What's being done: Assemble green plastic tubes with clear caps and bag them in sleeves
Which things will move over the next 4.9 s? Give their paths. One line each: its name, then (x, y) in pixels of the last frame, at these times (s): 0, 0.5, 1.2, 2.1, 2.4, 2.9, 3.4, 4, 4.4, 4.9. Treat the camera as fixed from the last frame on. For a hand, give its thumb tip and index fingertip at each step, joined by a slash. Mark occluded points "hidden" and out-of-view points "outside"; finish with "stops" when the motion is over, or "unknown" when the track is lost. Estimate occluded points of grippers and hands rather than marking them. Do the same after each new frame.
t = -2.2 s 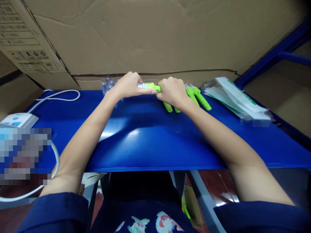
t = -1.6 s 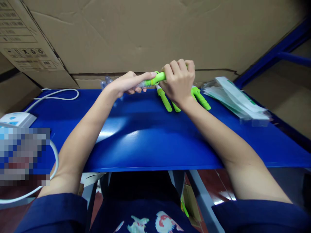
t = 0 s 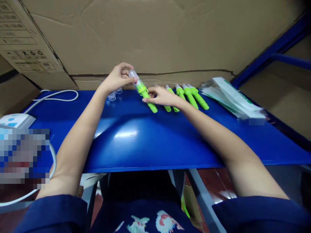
green tube with clear cap: (145, 95) (144, 101) (150, 103) stops
green plastic tube: (167, 107) (167, 107) (167, 107) (162, 100) (162, 100) (162, 100) (162, 100) (161, 100) (161, 100) (158, 101)
clear plastic cap: hidden hidden hidden hidden (116, 100) (115, 100) (115, 101) (115, 101) (115, 101) (123, 81)
left hand: (140, 79)/(137, 69) (135, 87)/(136, 84) (130, 89)/(130, 89) unknown
right hand: (143, 100)/(149, 99) (138, 103)/(145, 103) (158, 92)/(157, 90) (158, 94)/(160, 92) (157, 94)/(160, 91) (157, 94)/(160, 91) (157, 94)/(159, 90) (156, 95)/(158, 90) (157, 95)/(158, 91) (147, 96)/(141, 88)

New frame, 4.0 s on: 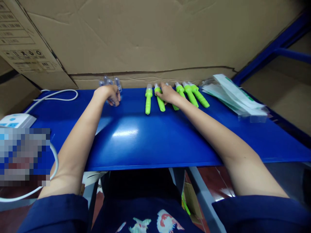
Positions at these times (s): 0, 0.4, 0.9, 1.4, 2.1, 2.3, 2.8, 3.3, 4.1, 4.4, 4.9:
green plastic tube: (159, 98) (160, 98) (156, 99) (156, 98) (155, 93) (153, 89) (153, 86) (156, 93) (156, 91) (153, 93) (150, 86)
clear plastic cap: (114, 100) (114, 100) (122, 80) (128, 82) (132, 84) (130, 81) (130, 79) (134, 82) (137, 80) (130, 82) (129, 76)
left hand: (117, 108)/(120, 103) (117, 107)/(120, 103) (131, 86)/(131, 78) (139, 90)/(139, 83) (141, 90)/(139, 83) (140, 88)/(138, 81) (143, 87)/(139, 79) (145, 92)/(142, 83) (148, 92)/(144, 81) (142, 90)/(138, 83) (143, 87)/(138, 78)
right hand: (155, 93)/(158, 88) (156, 93)/(157, 89) (145, 94)/(140, 86) (144, 93)/(143, 84) (144, 99)/(146, 93) (144, 97)/(146, 91) (146, 90)/(144, 87) (145, 95)/(146, 94) (146, 76)/(147, 92) (141, 99)/(147, 92) (142, 93)/(143, 91)

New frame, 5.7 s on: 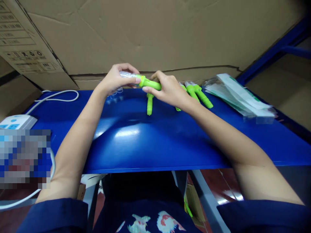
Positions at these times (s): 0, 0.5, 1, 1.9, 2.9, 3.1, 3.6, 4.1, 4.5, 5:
green tube with clear cap: (150, 102) (150, 102) (150, 102) (150, 102) (150, 102) (150, 102) (150, 102) (150, 102) (148, 100) (143, 100)
green plastic tube: (152, 84) (148, 82) hidden hidden (168, 95) (168, 99) (161, 103) (161, 105) (156, 102) (153, 99)
green plastic tube: (178, 108) (178, 108) (178, 108) (178, 108) (178, 108) (178, 108) (178, 108) (178, 108) (178, 108) (176, 101)
clear plastic cap: (128, 76) (122, 71) (126, 71) (131, 80) (158, 89) (158, 89) (158, 89) (158, 88) (152, 87) (150, 86)
clear plastic cap: hidden (113, 91) (113, 91) (113, 91) (113, 91) (113, 91) (113, 91) (114, 93) (115, 93) (119, 94)
left hand: (143, 82)/(138, 77) (142, 79)/(133, 72) (147, 82)/(135, 73) (143, 70)/(136, 75) (116, 80)/(113, 76) (117, 81)/(113, 78) (119, 82)/(113, 80) (118, 88)/(117, 84) (117, 88)/(118, 85) (122, 94)/(122, 92)
right hand: (144, 89)/(149, 83) (147, 86)/(152, 80) (145, 80)/(151, 95) (141, 91)/(148, 92) (160, 95)/(163, 100) (157, 99)/(161, 100) (154, 96)/(159, 98) (150, 99)/(150, 90) (148, 99)/(146, 91) (165, 88)/(170, 81)

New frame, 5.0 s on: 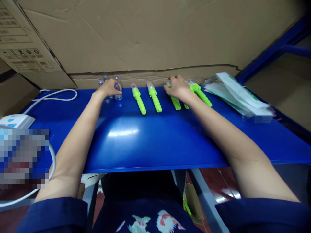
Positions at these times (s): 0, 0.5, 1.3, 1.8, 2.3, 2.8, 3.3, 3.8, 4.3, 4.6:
green plastic tube: (174, 100) (171, 98) (161, 101) (160, 100) (162, 97) (163, 96) (166, 94) (158, 87) (155, 88) (155, 88)
clear plastic cap: (118, 93) (124, 94) (132, 89) (132, 88) (131, 84) (129, 79) (130, 80) (130, 80) (136, 82) (137, 86)
left hand: (121, 94)/(121, 91) (126, 98)/(127, 92) (135, 95)/(135, 89) (135, 93)/(136, 87) (133, 88)/(133, 82) (133, 76)/(128, 75) (134, 74)/(128, 76) (132, 71)/(128, 77) (143, 80)/(138, 81) (144, 91)/(142, 84)
right hand: (164, 87)/(169, 80) (163, 94)/(166, 88) (153, 95)/(155, 89) (153, 93)/(156, 89) (155, 92)/(157, 86) (157, 90)/(156, 82) (159, 88)/(158, 81) (153, 89)/(146, 81) (147, 92)/(147, 81) (148, 91)/(147, 86)

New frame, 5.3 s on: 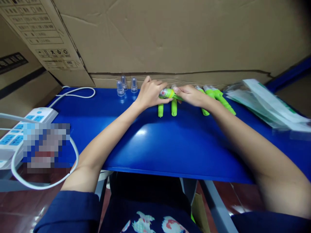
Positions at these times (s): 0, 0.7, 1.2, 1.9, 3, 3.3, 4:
green plastic tube: (176, 95) (170, 84) (171, 81) (170, 81) (166, 89) (169, 82) (147, 98)
clear plastic cap: (163, 93) (148, 83) (149, 82) (146, 82) (144, 87) (146, 87) (151, 86)
left hand: (171, 98)/(166, 91) (161, 78)/(151, 85) (162, 87)/(154, 81) (157, 77)/(147, 86) (146, 79)/(144, 86) unknown
right hand: (172, 88)/(170, 98) (173, 85)/(175, 85) (179, 77)/(179, 79) (180, 77)/(183, 85) (170, 87)/(178, 97) (175, 79)/(178, 91) (168, 97)/(178, 104)

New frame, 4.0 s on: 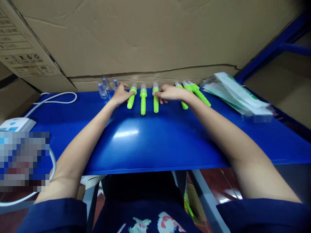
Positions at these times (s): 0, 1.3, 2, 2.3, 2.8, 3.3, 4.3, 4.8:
clear plastic cap: (155, 85) (147, 85) stops
left hand: (134, 93)/(130, 87) (140, 100)/(134, 91) (114, 87)/(117, 80) (114, 88)/(117, 80) (114, 89)/(117, 80) (114, 90)/(118, 79) (119, 92)/(119, 80) (118, 93)/(119, 79)
right hand: (150, 95)/(159, 101) (150, 97)/(152, 97) unknown

